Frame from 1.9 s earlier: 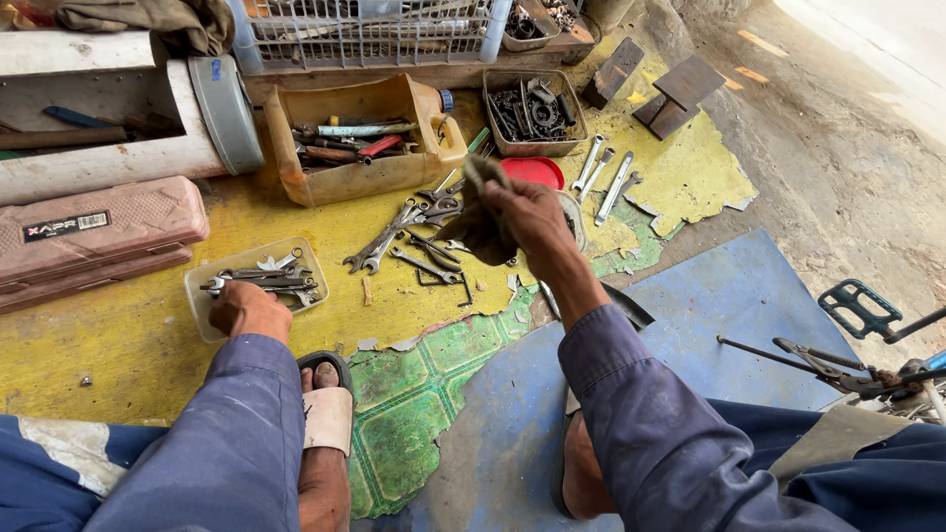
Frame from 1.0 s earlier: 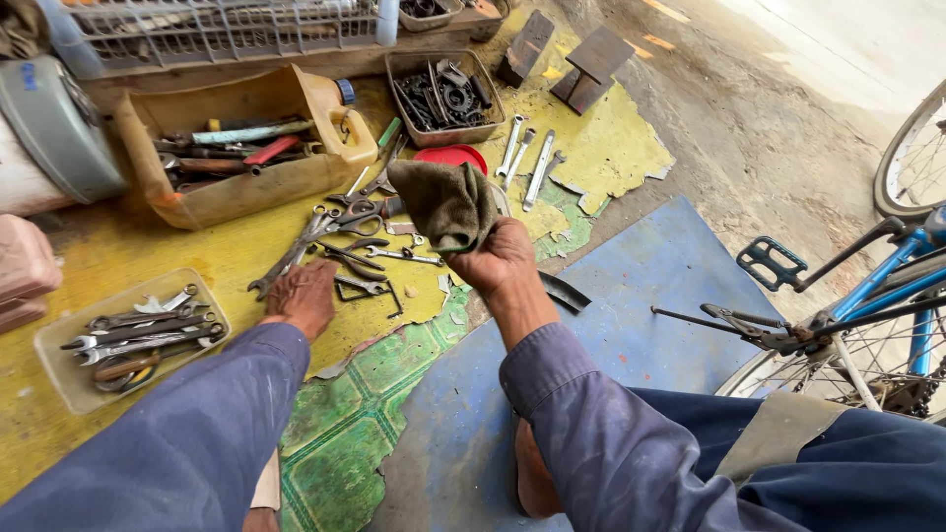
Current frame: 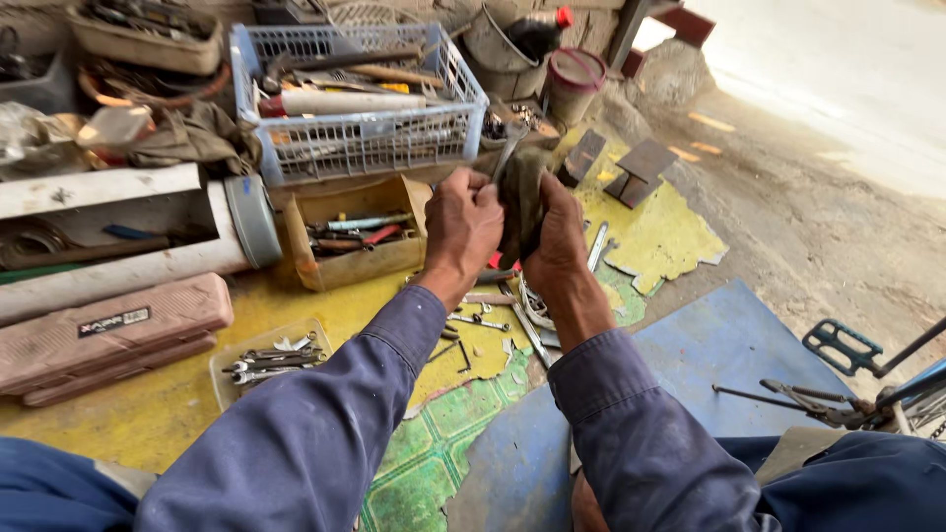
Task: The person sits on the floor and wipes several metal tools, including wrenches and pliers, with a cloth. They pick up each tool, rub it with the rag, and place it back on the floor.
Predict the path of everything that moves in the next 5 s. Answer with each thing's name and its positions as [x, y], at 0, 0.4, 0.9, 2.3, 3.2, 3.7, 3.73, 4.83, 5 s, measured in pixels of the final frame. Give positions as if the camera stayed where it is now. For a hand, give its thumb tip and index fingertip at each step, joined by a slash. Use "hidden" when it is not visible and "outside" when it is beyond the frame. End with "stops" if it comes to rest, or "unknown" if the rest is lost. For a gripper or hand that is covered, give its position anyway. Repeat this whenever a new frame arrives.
olive-green cloth rag: [522, 195] [578, 142] [620, 149] [584, 143] [609, 149] [614, 157] [613, 159] [620, 153] [603, 150]
silver open-ended wrench: [503, 160] [563, 163] [594, 171] hidden [578, 160] [585, 136] [582, 133] [595, 176] [576, 169]
left hand: [490, 184]/[486, 184] [562, 175]/[557, 186] [578, 186]/[569, 189] [568, 144]/[575, 186] [566, 151]/[567, 190] [557, 154]/[559, 179] [556, 150]/[558, 177] [581, 181]/[569, 198] [567, 170]/[564, 191]
right hand: [539, 171]/[514, 172] [589, 113]/[580, 108] [651, 113]/[620, 125] [605, 121]/[571, 143] [637, 118]/[608, 119] [642, 119]/[614, 115] [635, 120]/[610, 118] [647, 121]/[624, 115] [622, 124]/[605, 122]

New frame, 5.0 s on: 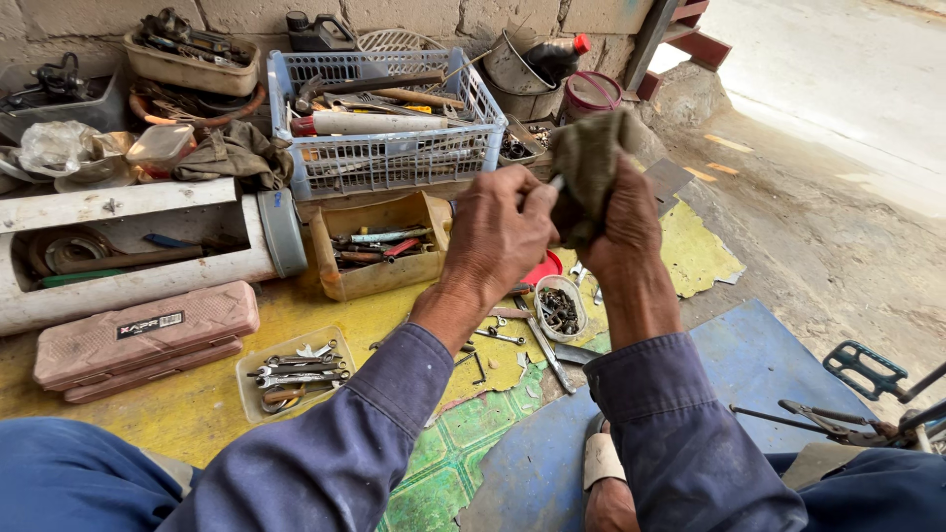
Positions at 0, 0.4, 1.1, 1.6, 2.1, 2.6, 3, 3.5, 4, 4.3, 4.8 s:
olive-green cloth rag: [587, 167] [549, 174] [493, 219] [558, 172] [583, 166] [566, 171] [573, 171] [557, 155] [555, 170] [554, 175] [550, 167]
silver open-ended wrench: [556, 185] [524, 171] [464, 145] [509, 144] [524, 127] [549, 147] [558, 172] [548, 157] [537, 142] [535, 143] [546, 150]
left hand: [550, 187]/[549, 207] [530, 167]/[519, 186] [469, 129]/[462, 162] [487, 140]/[491, 159] [504, 138]/[507, 159] [533, 162]/[533, 178] [548, 173]/[542, 186] [534, 175]/[533, 183] [524, 157]/[522, 170] [526, 154]/[522, 164] [536, 165]/[525, 179]
right hand: [603, 142]/[588, 141] [566, 157]/[544, 152] [502, 192]/[495, 216] [587, 137]/[576, 116] [610, 149]/[593, 135] [583, 143]/[557, 132] [595, 131]/[578, 130] [598, 135]/[574, 135] [573, 138]/[554, 129] [558, 143]/[541, 137] [586, 142]/[541, 165]

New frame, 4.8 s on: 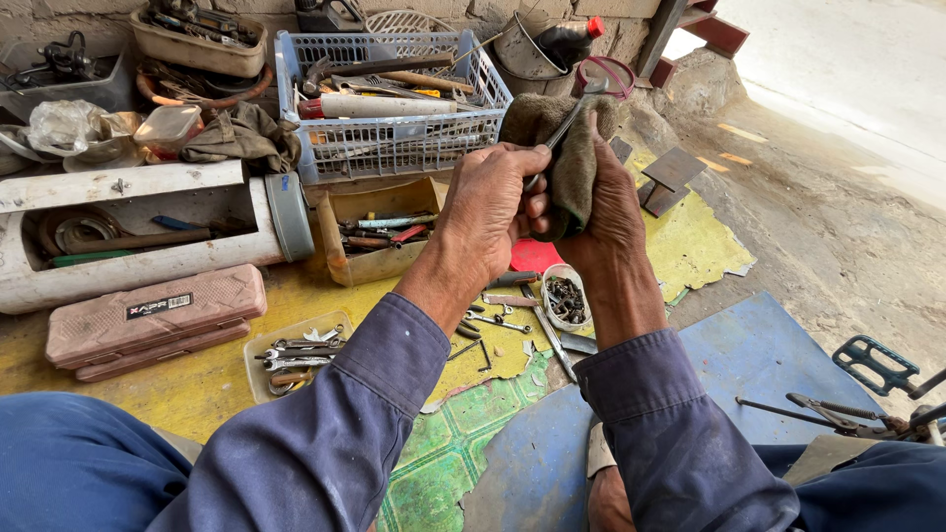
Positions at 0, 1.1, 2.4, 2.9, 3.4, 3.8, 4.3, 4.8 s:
olive-green cloth rag: [562, 151] [586, 155] [564, 173] [594, 161] [565, 168] [608, 161] [557, 163] [565, 157]
silver open-ended wrench: [559, 133] hidden [529, 129] [568, 159] [528, 131] [575, 164] [549, 183] [525, 200]
left hand: [547, 148]/[537, 163] [555, 169]/[551, 180] [542, 152]/[543, 167] [545, 153]/[538, 168] [533, 142]/[527, 155] [550, 157]/[541, 182] [534, 171]/[539, 186] [543, 180]/[536, 192]
right hand: [599, 125]/[553, 149] [616, 115]/[584, 115] [575, 122]/[551, 134] [631, 116]/[588, 122] [576, 126]/[552, 131] [653, 113]/[625, 116] [580, 127]/[559, 129] [596, 117]/[567, 128]

